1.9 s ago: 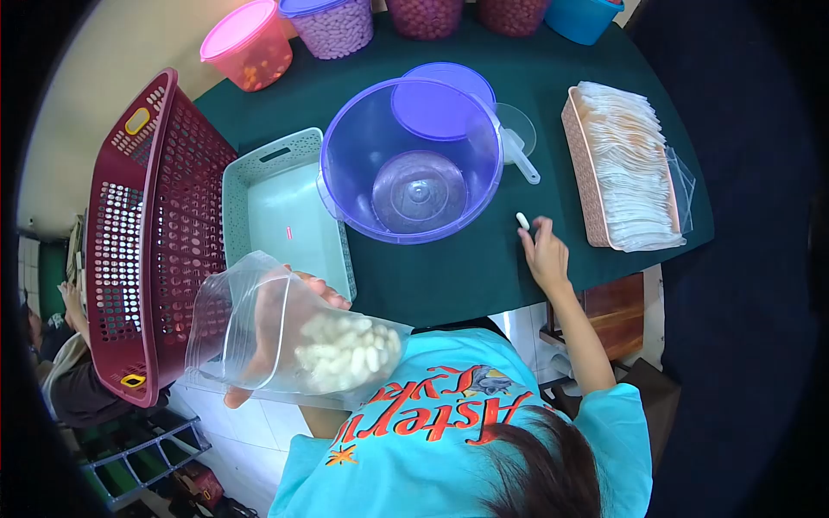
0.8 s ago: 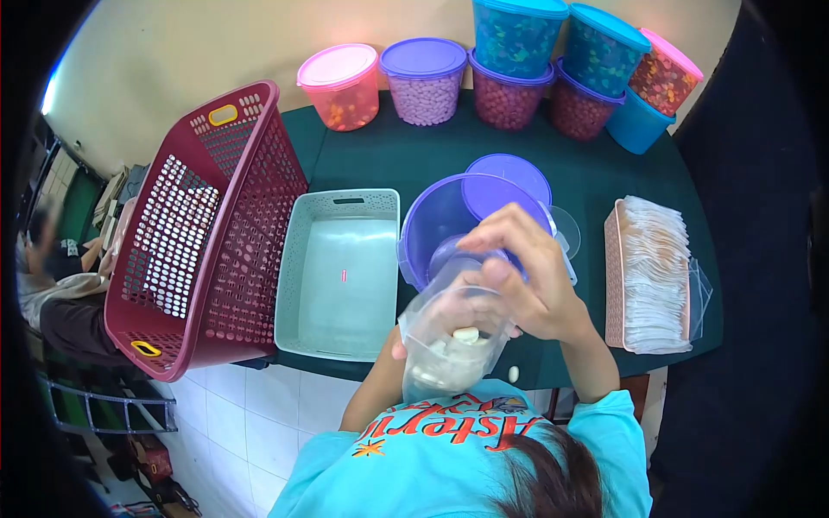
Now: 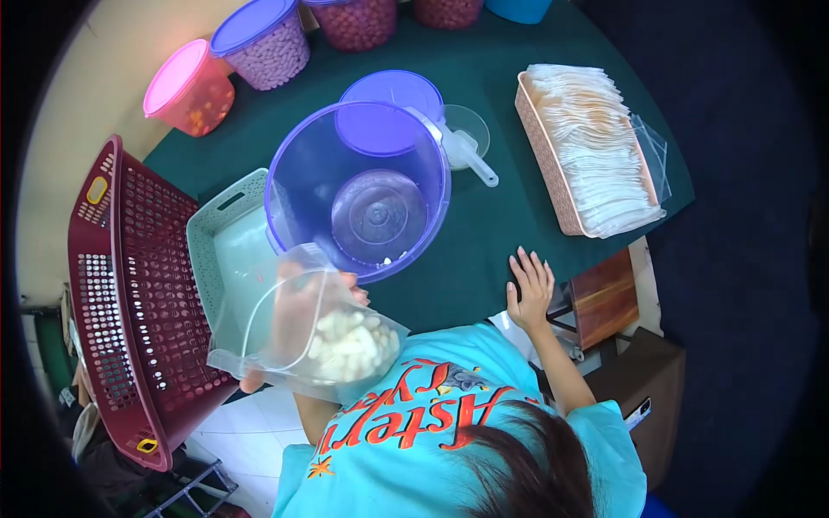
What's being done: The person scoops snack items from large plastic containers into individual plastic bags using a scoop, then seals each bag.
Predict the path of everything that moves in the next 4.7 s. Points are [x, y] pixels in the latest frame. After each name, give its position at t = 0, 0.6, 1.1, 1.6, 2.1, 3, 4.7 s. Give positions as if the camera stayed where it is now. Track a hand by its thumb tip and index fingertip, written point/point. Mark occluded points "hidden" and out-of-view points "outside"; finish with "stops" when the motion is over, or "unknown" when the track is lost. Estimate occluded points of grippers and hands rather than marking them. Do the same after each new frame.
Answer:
clear zip bag of white snacks: [315, 334] [367, 328] [367, 314] [376, 308] [374, 343] [259, 409] hidden
left hand: [255, 403]/[301, 259] [306, 355]/[307, 295] [329, 326]/[323, 309] [338, 315]/[336, 314] [354, 344]/[350, 342] [266, 425]/[249, 399] outside/[195, 517]
right hand: [513, 283]/[514, 259] [430, 288]/[419, 277] [410, 281]/[404, 273] [419, 280]/[412, 275] [394, 329]/[391, 326] [261, 398]/[250, 380] [294, 381]/[287, 373]

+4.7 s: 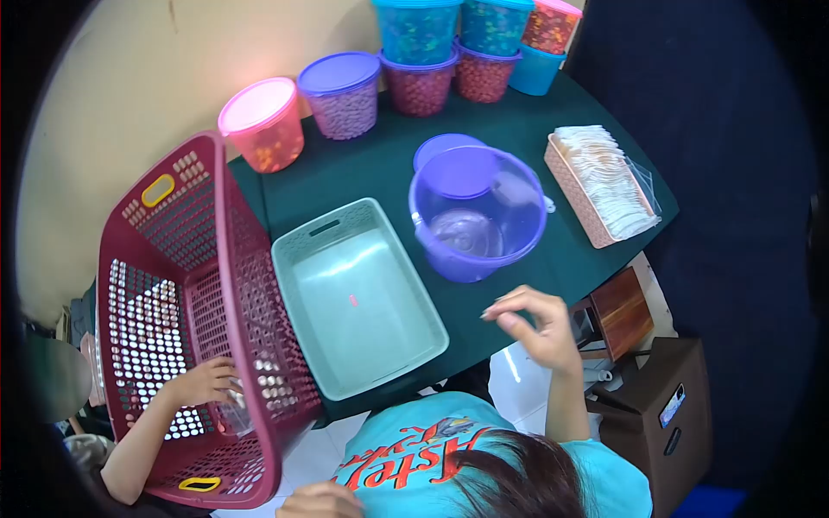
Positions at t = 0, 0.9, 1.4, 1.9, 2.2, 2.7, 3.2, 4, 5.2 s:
empty purple container: [475, 214] [475, 214] [475, 214] [475, 214] [475, 214] [475, 214] [476, 214] [473, 226] [606, 108]
round purple lid: [455, 166] [454, 165] [453, 118] [492, 187] [486, 195] [490, 192] [472, 208] [473, 218] [610, 90]
left hand: outside [469, 299]/[436, 299] [473, 288]/[439, 287] [446, 274]/[418, 266] [434, 264]/[405, 249] [436, 80]/[436, 78] [453, 130]/[435, 154] [435, 119]/[424, 127] [484, 244]/[462, 234]
right hand: [502, 317]/[492, 314] [460, 163]/[471, 137] [466, 112]/[457, 106] [532, 231]/[509, 230] [533, 237]/[502, 238] [540, 83]/[533, 79] [479, 132]/[492, 156] [474, 156]/[489, 168] [625, 103]/[622, 109]

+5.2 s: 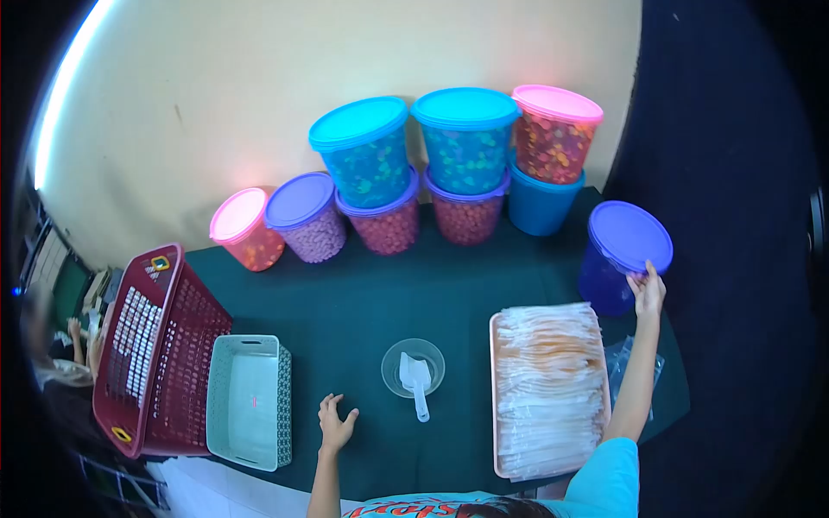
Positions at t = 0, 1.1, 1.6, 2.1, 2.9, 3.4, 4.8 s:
purple container of orange snack balls: [385, 223] [391, 225] [378, 269] [366, 308] [362, 280] [361, 282] [296, 371]
round purple lid: [378, 207] [383, 209] [373, 259] [362, 299] [360, 270] [361, 271] [309, 355]
teal lidded container of colorful snacks: [364, 152] [368, 154] [357, 191] [324, 226] [369, 183] [382, 205] [382, 205]
left hand: [356, 414]/[340, 396] [372, 210]/[356, 226] [358, 262]/[361, 265] [340, 306]/[347, 298] [342, 309]/[339, 301] [341, 309]/[348, 297] [271, 402]/[271, 384]
right hand: [648, 260]/[643, 269] [587, 305]/[612, 285] [436, 287]/[457, 234] [334, 257]/[365, 205] [370, 203]/[388, 177] [408, 220]/[431, 189] [386, 429]/[397, 416]

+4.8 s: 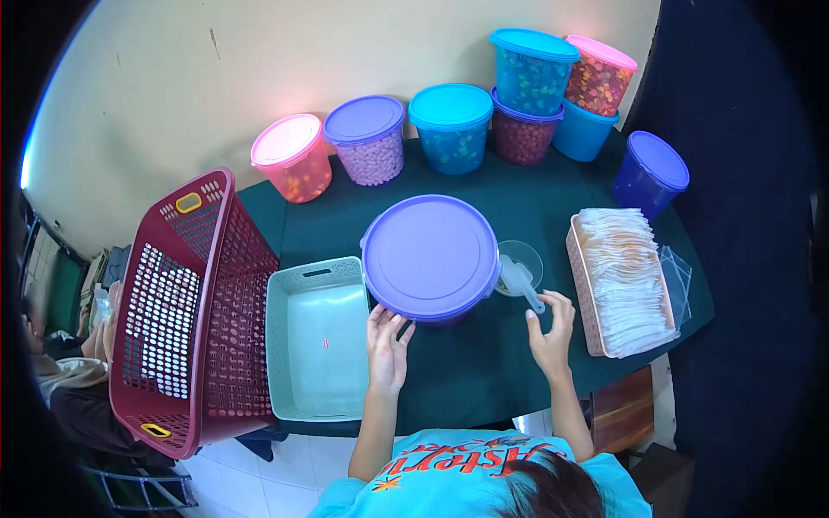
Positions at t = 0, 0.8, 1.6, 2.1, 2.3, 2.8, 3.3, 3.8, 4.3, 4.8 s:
purple container of orange snack balls: [430, 268] [436, 325] [430, 338] [424, 341] [424, 342] [429, 343] stops
round purple lid: [430, 255] [444, 309] [526, 215] [459, 218] [450, 222] stops
pink basket of empty plastic bags: [622, 281] [622, 281] [622, 281] [622, 281] [622, 281] [622, 281] [622, 281] [624, 287] [612, 308] [611, 314]
left hand: [395, 316]/[382, 300] [376, 373]/[390, 367] [370, 384]/[382, 379] [357, 387]/[376, 384] [351, 387]/[372, 389] [352, 374]/[363, 350] [322, 358]/[317, 334] [600, 336]/[582, 317] [584, 359]/[577, 340] [581, 376]/[567, 360]
right hand: [531, 313]/[542, 295] [406, 375]/[414, 340] [613, 210]/[586, 211] [502, 192]/[491, 195] [491, 196]/[479, 199] [531, 265]/[528, 254] [639, 385]/[649, 383] [674, 309]/[676, 302] [660, 323]/[656, 315] [612, 232]/[606, 218]

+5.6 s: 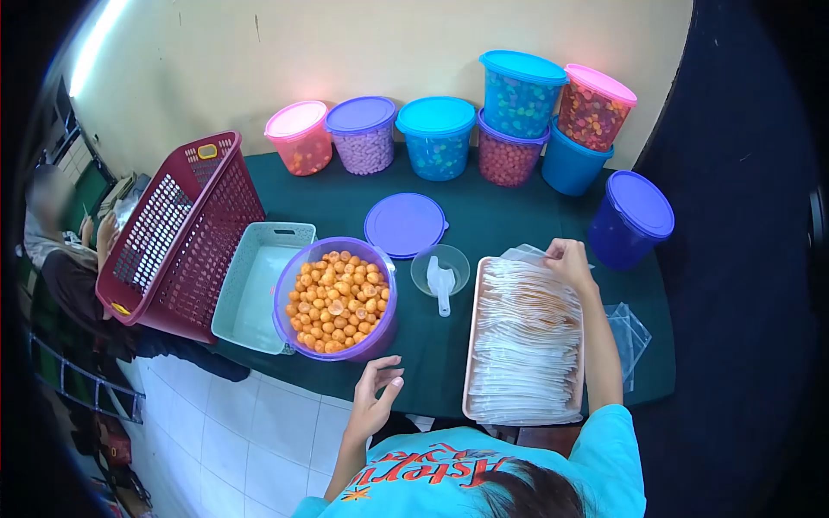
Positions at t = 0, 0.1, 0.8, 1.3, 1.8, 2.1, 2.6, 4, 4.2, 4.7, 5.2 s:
clear zip bag for orange snack balls: [527, 256] [528, 260] [323, 300] [267, 312] [257, 307] [245, 293] [252, 287] [246, 296] stops
translucent plastic scoop: [440, 282] [440, 282] [440, 282] [440, 282] [440, 282] [440, 282] [440, 282] [369, 290] [359, 306] [360, 306] [340, 301]
left hand: [399, 382]/[396, 362] [384, 382]/[384, 361] [245, 279]/[286, 278] [242, 266]/[297, 268] [243, 258]/[296, 266] [228, 270]/[292, 279] [236, 247]/[276, 259] [219, 262]/[270, 267] [220, 264]/[269, 271] stops
right hand: [548, 262]/[546, 257] [549, 260]/[550, 253] [345, 295]/[354, 279] [285, 302]/[307, 281] [274, 289]/[268, 264] [270, 286]/[269, 277] [362, 231]/[371, 228] [377, 295]/[386, 296] [355, 307]/[370, 310] [365, 311]/[371, 293] [341, 294]/[352, 291]

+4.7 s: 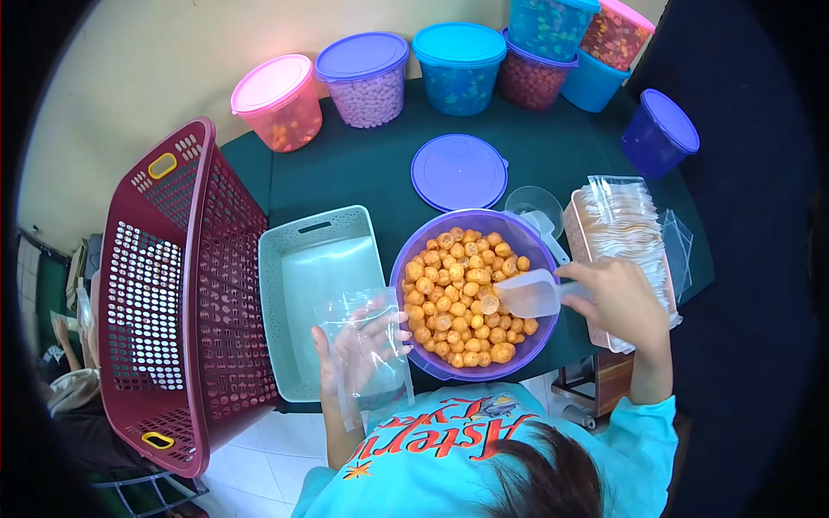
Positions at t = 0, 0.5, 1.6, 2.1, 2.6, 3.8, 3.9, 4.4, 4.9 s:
clear zip bag for orange snack balls: [367, 356] [368, 360] [380, 326] [428, 318] [312, 343] [373, 339] [375, 342] [419, 343] [434, 336]
translucent plastic scoop: [535, 294] [489, 296] [488, 261] [455, 296] [498, 238] [464, 317] [468, 312] [486, 193] [458, 216]
left hand: [304, 327]/[381, 299] [307, 335]/[379, 299] [420, 367]/[356, 284] [461, 341]/[411, 276] [245, 357]/[304, 286] [301, 311]/[383, 281] [304, 310]/[387, 283] [344, 294]/[455, 287] [368, 286]/[471, 269]
right hand: [571, 301]/[570, 277] [514, 290]/[523, 281] [515, 240]/[523, 241] [503, 274]/[507, 262] [539, 233]/[534, 224] [482, 295]/[486, 292] [482, 291]/[487, 289] [507, 160]/[522, 157] [476, 172]/[469, 170]

